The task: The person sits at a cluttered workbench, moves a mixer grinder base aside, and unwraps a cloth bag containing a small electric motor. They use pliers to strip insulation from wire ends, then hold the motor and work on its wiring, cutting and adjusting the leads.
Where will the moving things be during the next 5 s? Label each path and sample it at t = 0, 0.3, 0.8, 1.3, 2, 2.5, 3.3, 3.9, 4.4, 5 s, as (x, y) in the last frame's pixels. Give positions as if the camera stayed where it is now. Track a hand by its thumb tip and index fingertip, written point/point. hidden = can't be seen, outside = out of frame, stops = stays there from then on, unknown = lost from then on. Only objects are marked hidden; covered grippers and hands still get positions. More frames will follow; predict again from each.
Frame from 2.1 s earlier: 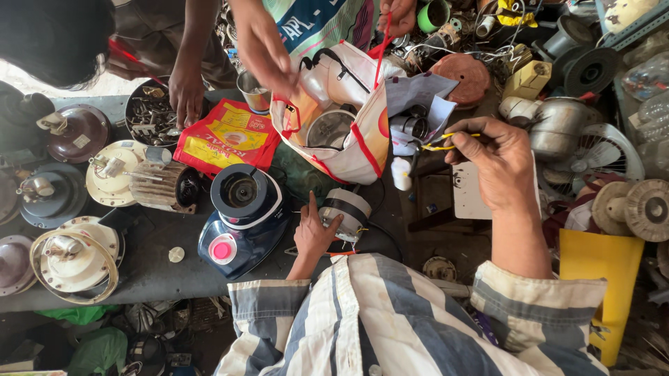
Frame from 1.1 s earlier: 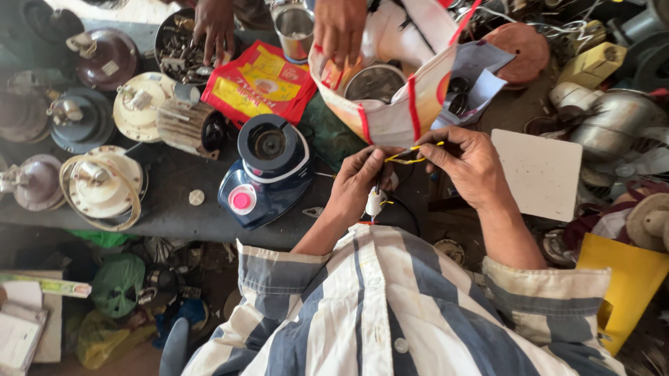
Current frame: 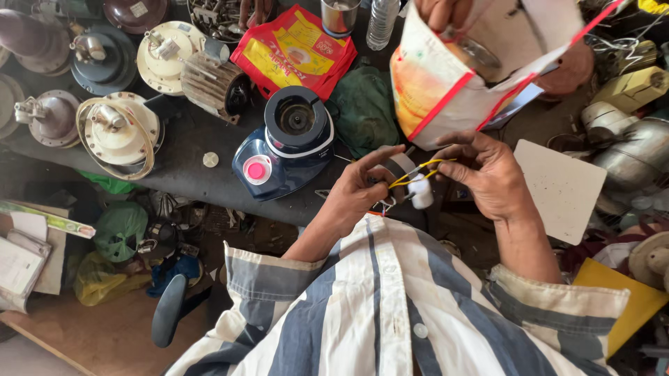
white capacitor with yellow wires: (419, 190) (398, 202) (389, 198) (368, 194) (271, 216) (202, 160) (211, 160) (235, 154) (247, 138) (258, 119)
orange-handled pliers: (355, 205) (355, 205) (355, 205) (355, 205) (355, 205) (355, 205) (342, 209) (382, 207) (323, 189) (304, 149)
left hand: (384, 193)/(403, 152) (392, 191)/(402, 197) (380, 182)/(393, 182) (361, 194)/(371, 160) (259, 208)/(284, 152) (203, 186)/(216, 132) (205, 148)/(215, 115) (234, 147)/(242, 112) (242, 127)/(250, 99) (254, 110)/(257, 83)
right hand: (443, 167)/(443, 142) (430, 169)/(426, 141) (424, 163)/(427, 139) (410, 191)/(403, 174) (338, 233)/(331, 216) (355, 166)/(346, 148) (320, 210)/(317, 196) (382, 204)/(380, 182) (323, 225)/(319, 188) (305, 190)/(290, 146)

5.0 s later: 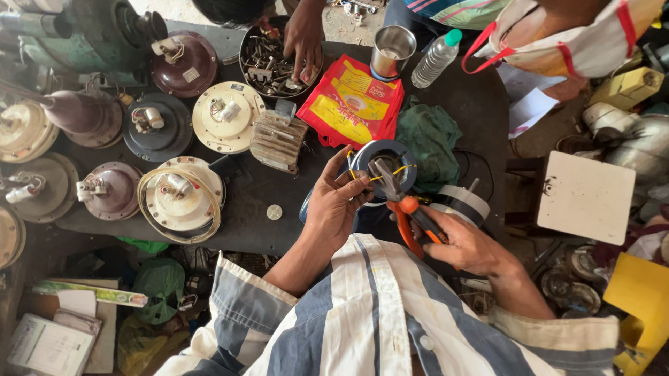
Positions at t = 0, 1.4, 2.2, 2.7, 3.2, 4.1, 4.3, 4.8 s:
white capacitor with yellow wires: (361, 184) (361, 179) (358, 175) (368, 202) (372, 179) (380, 184) (381, 189) (376, 194)
orange-handled pliers: (408, 207) (400, 196) (396, 193) (460, 154) (429, 213) (400, 202) (404, 198) (433, 172)
left hand: (363, 178)/(351, 148) (369, 177)/(344, 138) (369, 172)/(340, 132) (365, 182)/(322, 123) (358, 179)/(338, 124) (367, 182)/(346, 123) (371, 189)/(352, 129) (371, 185)/(363, 134)
right hand: (427, 250)/(397, 207) (413, 231)/(406, 218) (406, 223)/(392, 206) (448, 187)/(447, 174) (446, 250)/(431, 237) (420, 238)/(404, 220) (422, 225)/(413, 205) (421, 204)/(416, 183)

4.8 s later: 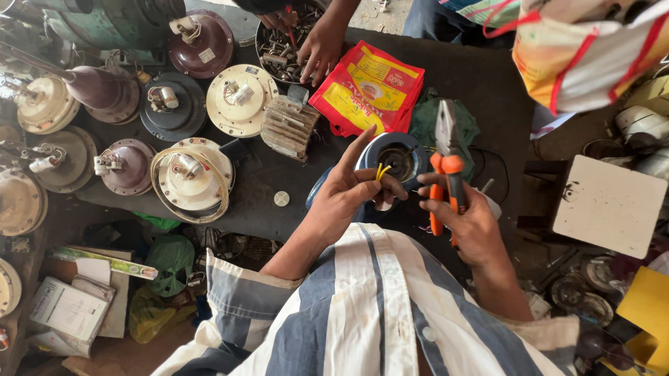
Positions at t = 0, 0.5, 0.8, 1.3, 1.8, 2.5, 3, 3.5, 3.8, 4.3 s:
white capacitor with yellow wires: (383, 191) (378, 173) (393, 175) (381, 166) (391, 176) (396, 213) (405, 196) (397, 196) (400, 194) (396, 199)
orange-handled pliers: (447, 169) (451, 191) (428, 185) (414, 167) (452, 154) (469, 135) (489, 133) (499, 145) (443, 227) (423, 207)
left hand: (378, 181)/(374, 127) (378, 173)/(388, 138) (399, 177)/(404, 142) (386, 169)/(380, 128) (395, 176)/(399, 123) (412, 193)/(407, 122) (423, 220)/(415, 128) (409, 184)/(419, 169) (400, 182)/(399, 176) (397, 188)/(390, 188)
right hand: (431, 204)/(427, 182) (448, 216)/(447, 188) (391, 223)/(411, 187) (388, 191)/(406, 169) (410, 182)/(424, 169) (431, 162)/(437, 157) (453, 162)/(456, 158) (473, 187)/(471, 166) (446, 264)/(433, 227) (423, 237)/(417, 217)

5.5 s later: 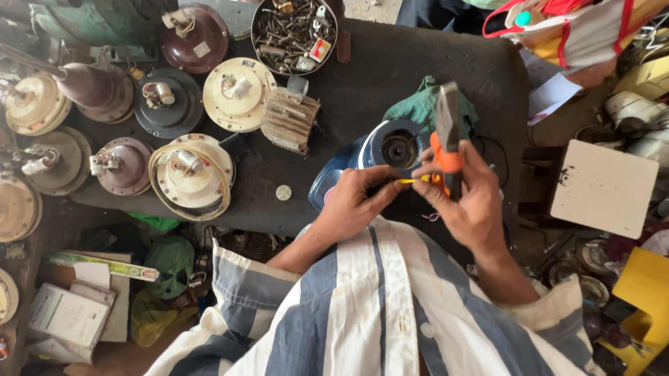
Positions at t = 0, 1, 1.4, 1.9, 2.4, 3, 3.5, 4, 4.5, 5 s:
white capacitor with yellow wires: (406, 182) (432, 220) (457, 244) (473, 266) (476, 252) (496, 274) (495, 275) (474, 252) (472, 258) (450, 239)
orange-handled pliers: (447, 155) (465, 221) (469, 216) (494, 223) (484, 221) (490, 212) (495, 212) (507, 212) (492, 199) (479, 196)
left hand: (400, 186)/(402, 183) (431, 205)/(435, 192) (458, 224)/(457, 217) (483, 252)/(490, 244) (479, 247)/(475, 241) (498, 258)/(498, 254) (498, 258)/(509, 247) (471, 242)/(476, 227) (489, 248)/(492, 251) (458, 237)/(464, 236)
right hand: (414, 183)/(420, 171) (473, 255)/(457, 223) (489, 249)/(485, 221) (541, 257)/(503, 244) (526, 253)/(492, 240) (518, 232)/(508, 215) (547, 243)/(516, 242) (511, 292)/(502, 252) (493, 249)/(488, 237) (501, 237)/(477, 220)

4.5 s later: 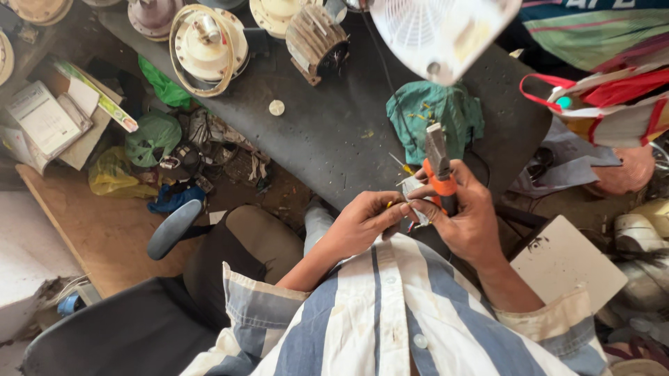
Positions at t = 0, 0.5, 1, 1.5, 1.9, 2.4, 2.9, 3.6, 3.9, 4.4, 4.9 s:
white capacitor with yellow wires: (392, 209) (384, 184) (372, 197) (370, 202) (385, 213) (387, 219) (365, 202) (371, 185) (359, 171) (359, 173) (365, 170)
orange-handled pliers: (441, 178) (436, 181) (411, 196) (410, 196) (429, 203) (448, 149) (428, 133) stops
small silver motor with black band: (421, 195) (421, 195) (421, 195) (421, 195) (421, 195) (421, 195) (421, 195) (421, 195) (421, 195) (421, 195) (446, 201)
left hand: (411, 206)/(414, 218) (390, 184)/(397, 190) (387, 180)/(388, 179) (389, 186)/(391, 186) (395, 193)/(409, 199) (394, 198)/(410, 204) (374, 193)/(378, 196) (391, 155)/(396, 165) (375, 130)/(379, 134) (360, 130)/(337, 108) (420, 220)/(473, 178)
right hand: (412, 205)/(413, 192) (430, 212)/(418, 189) (414, 226)/(401, 198) (414, 223)/(407, 193) (445, 236)/(423, 223) (455, 173)/(443, 171) (446, 142)/(449, 132) (434, 228)/(443, 226) (431, 229)/(437, 221) (435, 228)/(441, 225) (436, 237)/(442, 237)

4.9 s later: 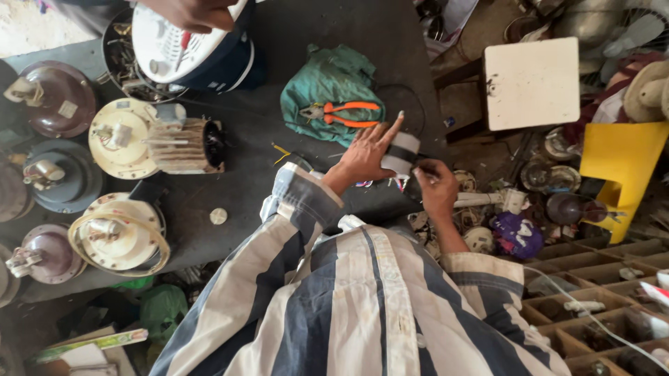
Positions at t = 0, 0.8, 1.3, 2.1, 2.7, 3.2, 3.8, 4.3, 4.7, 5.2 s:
orange-handled pliers: (337, 113) (337, 113) (337, 113) (412, 109) (419, 151) (413, 140) (420, 128) (419, 133) (416, 134) (411, 139)
left hand: (396, 176)/(397, 111) (398, 161)/(383, 137) (398, 150)/(392, 139) (400, 154)/(393, 135) (394, 148)/(388, 132) (394, 141)/(383, 122) (399, 123)/(385, 125) (400, 128)/(386, 130) (391, 134)/(382, 140) (391, 136)/(382, 139)
right hand: (419, 170)/(422, 166) (393, 148)/(390, 141) (378, 114)/(376, 108) (436, 142)/(434, 136) (448, 176)/(438, 170) (442, 159)/(429, 143) (450, 152)/(438, 143) (449, 156)/(440, 153) (449, 152)/(429, 149) (445, 158)/(427, 152)

